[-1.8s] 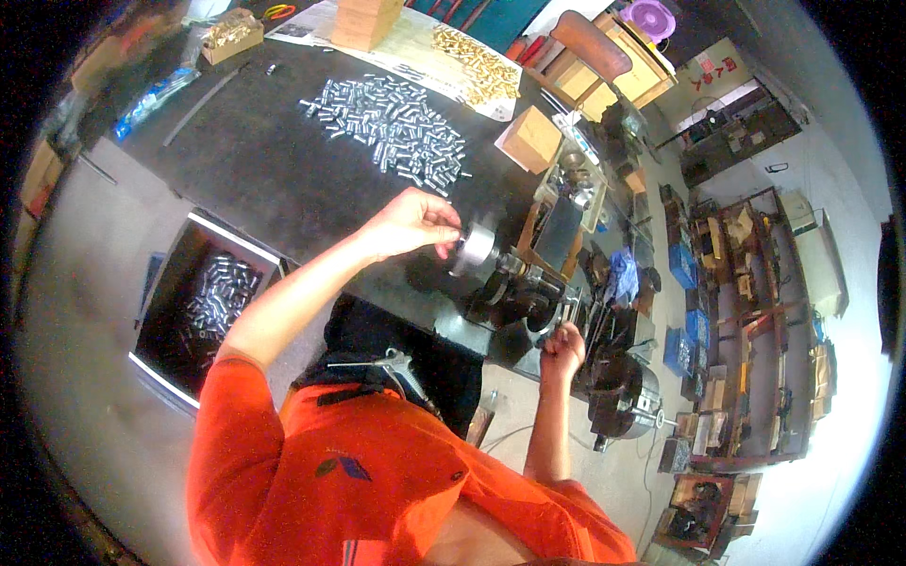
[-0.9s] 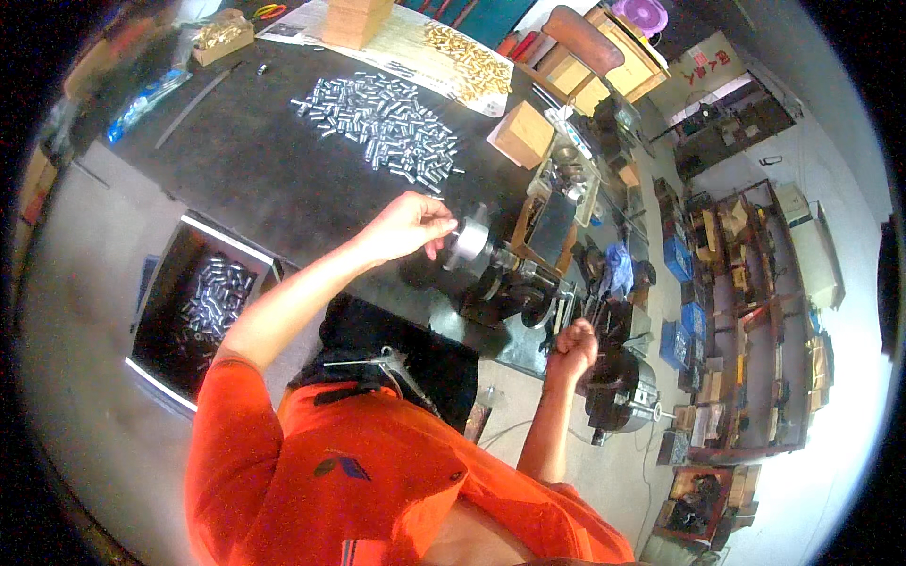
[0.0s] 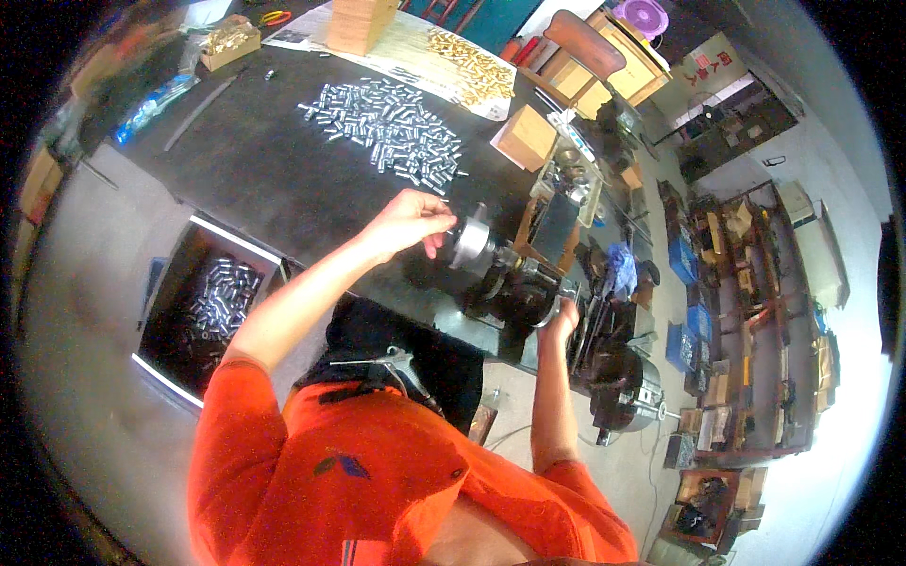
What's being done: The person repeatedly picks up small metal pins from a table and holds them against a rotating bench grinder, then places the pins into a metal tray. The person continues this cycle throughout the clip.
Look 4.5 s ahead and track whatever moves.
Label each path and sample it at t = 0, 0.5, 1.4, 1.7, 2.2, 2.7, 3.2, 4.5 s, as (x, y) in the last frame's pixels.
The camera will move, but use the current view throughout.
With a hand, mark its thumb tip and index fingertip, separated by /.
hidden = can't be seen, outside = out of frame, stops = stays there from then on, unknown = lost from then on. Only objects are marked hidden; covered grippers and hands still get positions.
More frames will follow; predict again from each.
machine hand crank: (561, 306) (579, 326) (545, 328) (545, 328) (545, 331) (547, 332) (572, 329) (557, 325)
small metal pin: hidden hidden hidden hidden (423, 199) (455, 233) (455, 234) (426, 219)
left hand: (450, 220)/(448, 229) (236, 276)/(232, 278) (406, 347)/(407, 339) (424, 201)/(426, 195) (419, 210)/(413, 203) (448, 229)/(452, 225) (453, 222)/(454, 230) (436, 213)/(436, 219)
right hand: (566, 292)/(562, 292) (603, 317)/(592, 319) (566, 319)/(558, 318) (565, 321)/(558, 319) (565, 324)/(558, 321) (566, 324)/(560, 321) (594, 321)/(585, 320) (575, 319)/(571, 315)

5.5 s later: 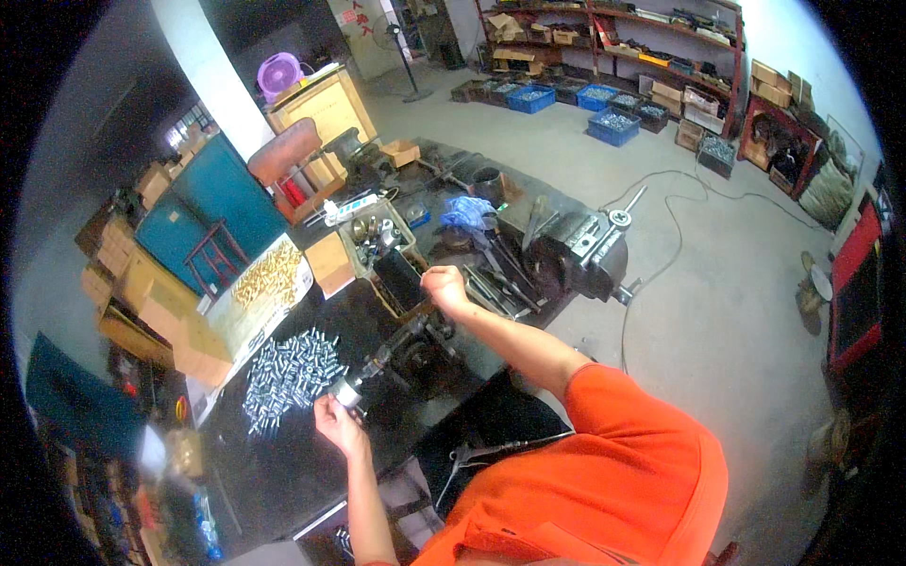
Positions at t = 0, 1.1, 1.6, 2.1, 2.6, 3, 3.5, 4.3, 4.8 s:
machine hand crank: (433, 300) (460, 328) (432, 296) (462, 322) (434, 297) (464, 321) (475, 328) (481, 326) (482, 323)
small metal pin: hidden hidden hidden hidden hidden hidden hidden (348, 370) (344, 402)
left hand: (330, 396)/(336, 399) (330, 399)/(344, 398) (328, 394)/(348, 399) (326, 396)/(345, 398) (324, 396)/(341, 405) (326, 402)/(343, 413) (327, 520)/(343, 531) (352, 378)/(346, 376) (343, 406)/(344, 402)
right hand: (425, 281)/(423, 285) (461, 316)/(456, 322) (428, 280)/(424, 284) (464, 307)/(455, 310) (431, 280)/(424, 283) (465, 303)/(458, 306) (472, 311)/(467, 315) (480, 301)/(478, 307) (482, 302)/(477, 307)

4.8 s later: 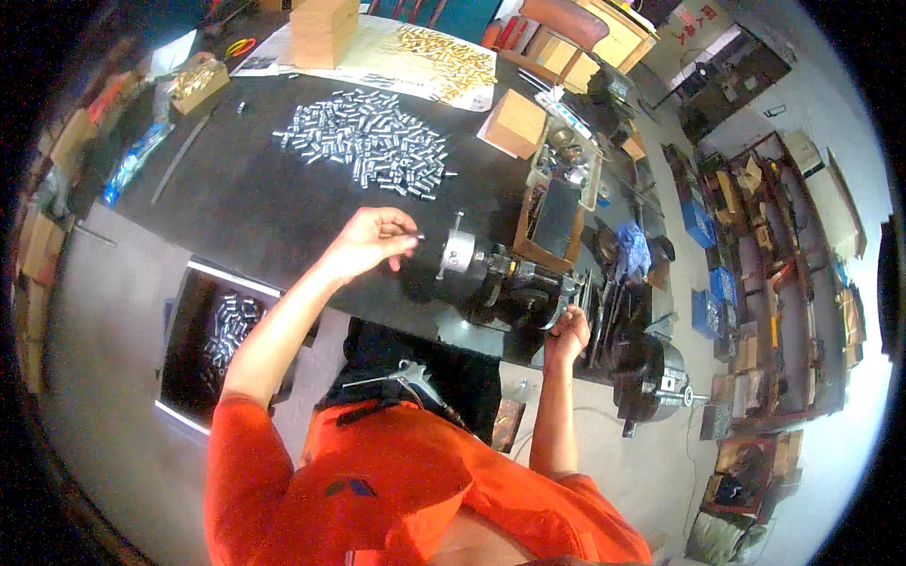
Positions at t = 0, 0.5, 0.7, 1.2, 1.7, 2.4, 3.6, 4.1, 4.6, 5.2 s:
machine hand crank: (558, 320) (562, 328) (587, 325) (567, 293) (595, 281) (569, 331) (598, 308) (567, 304) (558, 321) (559, 321)
small metal pin: (418, 236) (440, 241) (440, 245) (441, 242) (444, 241) (441, 245) hidden hidden hidden hidden
small metal pin: hidden hidden hidden hidden hidden hidden hidden hidden (430, 187) (440, 242)
left hand: (414, 237)/(417, 235) (438, 243)/(443, 237) (435, 238)/(437, 236) (441, 230)/(432, 253) (444, 228)/(431, 249) (441, 227)/(435, 255) (278, 289)/(276, 289) (345, 243)/(345, 237) (429, 205)/(425, 198) (433, 240)/(438, 235)
right hand: (577, 310)/(570, 307) (587, 317)/(577, 316) (613, 310)/(602, 308) (575, 280)/(571, 279) (622, 260)/(614, 258) (596, 315)/(586, 318) (628, 292)/(617, 293) (577, 289)/(570, 289) (576, 306)/(569, 303) (581, 307)/(572, 308)

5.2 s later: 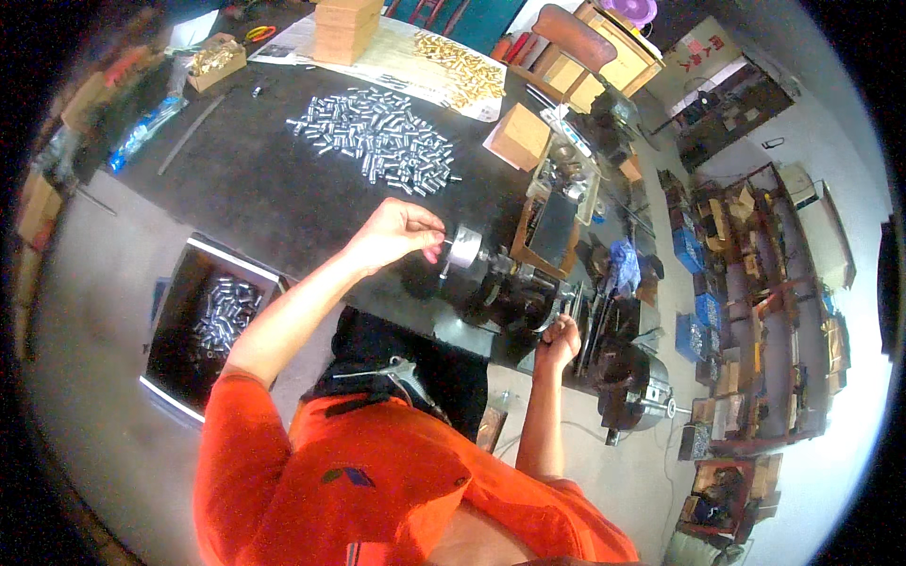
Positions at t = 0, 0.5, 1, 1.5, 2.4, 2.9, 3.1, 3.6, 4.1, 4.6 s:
machine hand crank: (549, 330) (587, 300) (563, 339) (581, 280) (566, 326) (565, 273) (576, 306) (540, 310) (541, 315) (542, 318)
small metal pin: (446, 241) (448, 244) (449, 244) (416, 229) (417, 225) (423, 226) (420, 226) hidden hidden hidden
left hand: (440, 238)/(444, 234) (441, 241)/(446, 235) (444, 243)/(449, 239) (417, 233)/(421, 222) (427, 218)/(424, 236) (429, 217)/(431, 237) (429, 218)/(431, 235) (340, 221)/(330, 240) (206, 302)/(201, 303) (403, 192)/(391, 177)
right hand: (571, 317)/(563, 317) (614, 283)/(606, 282) (586, 325)/(578, 326) (595, 268)/(591, 262) (578, 322)/(577, 313) (579, 264)/(575, 258) (591, 294)/(591, 287) (551, 308)/(547, 302) stops

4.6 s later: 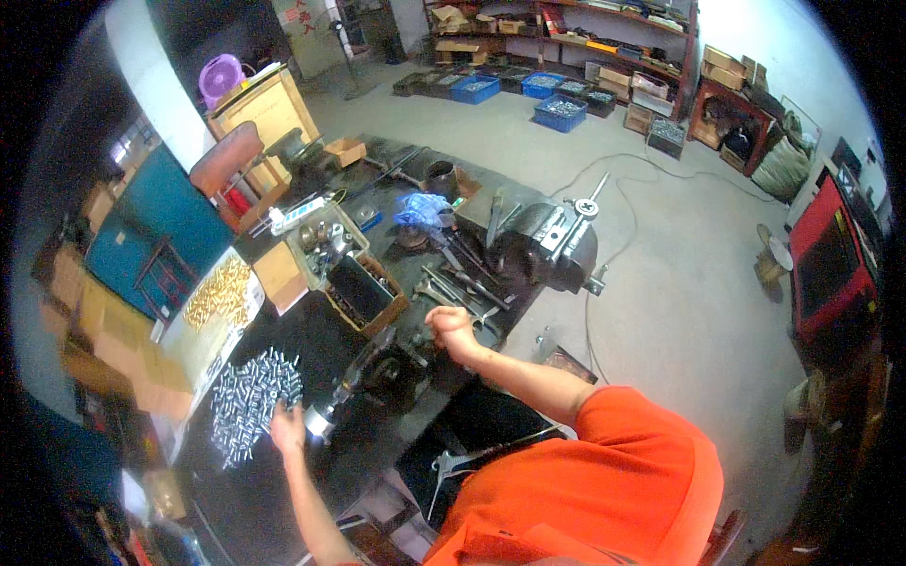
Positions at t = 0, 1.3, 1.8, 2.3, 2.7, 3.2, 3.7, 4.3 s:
machine hand crank: (436, 331) (436, 335) (445, 337) (445, 338) (448, 333) (452, 339) (448, 339) (426, 304)
small metal pin: hidden (310, 445) (319, 446) (314, 436) (318, 426) (317, 423) stops
left hand: (297, 408)/(284, 411) (308, 442)/(310, 446) (309, 434)/(314, 433) (301, 429)/(309, 434) (309, 426)/(310, 419) (311, 426)/(310, 422) (324, 421)/(321, 416) (312, 416)/(320, 414)
right hand: (436, 321)/(428, 323) (436, 324)/(429, 324) (445, 306)/(444, 311) (446, 305)/(448, 311) (449, 301)/(445, 307) (450, 304)/(447, 308) (454, 292)/(451, 302) (420, 280)/(416, 284)

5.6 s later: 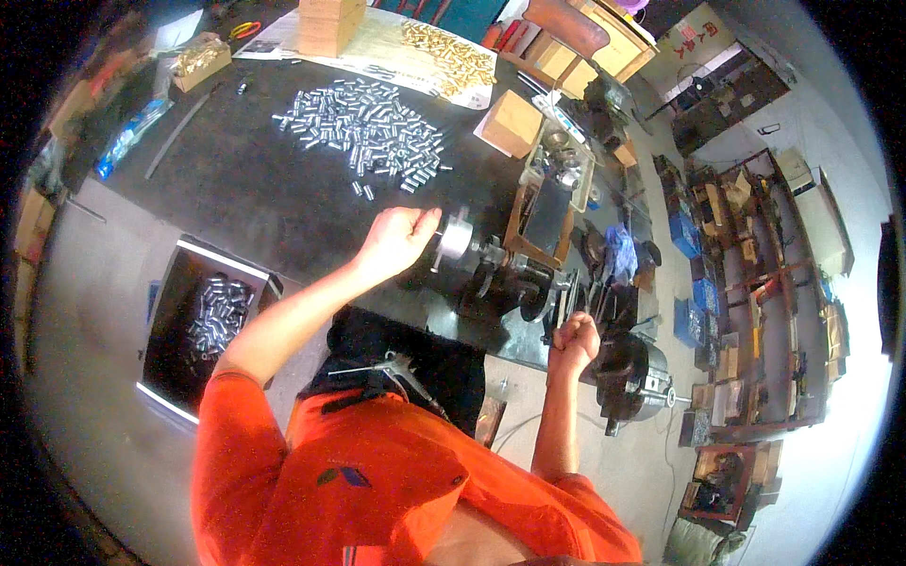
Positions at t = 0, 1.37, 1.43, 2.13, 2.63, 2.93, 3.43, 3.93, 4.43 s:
silver air blow gun: (395, 365) (395, 365) (395, 365) (399, 364) (456, 388) (454, 387) (462, 389) (445, 384) (471, 378)
machine hand crank: (563, 330) (588, 295) (583, 309) (550, 313) stops
small metal pin: (437, 232) (398, 245) (391, 253) (368, 310) (360, 336) (359, 354) (349, 346) (346, 376) (372, 301)
left hand: (439, 213)/(418, 236) (392, 245)/(395, 242) (383, 255)/(388, 250) (354, 308)/(372, 304) (349, 325)/(362, 334) (362, 367)/(356, 345) (348, 345)/(350, 346) (348, 388)/(341, 372) (375, 316)/(368, 299)
right hand: (591, 317)/(580, 319) (610, 288)/(606, 284) (607, 308)/(603, 303) (413, 384)/(414, 384) (452, 411)/(450, 402) (448, 408)/(447, 402) (467, 413)/(471, 409) (453, 407)/(459, 400) (469, 402)/(461, 386)

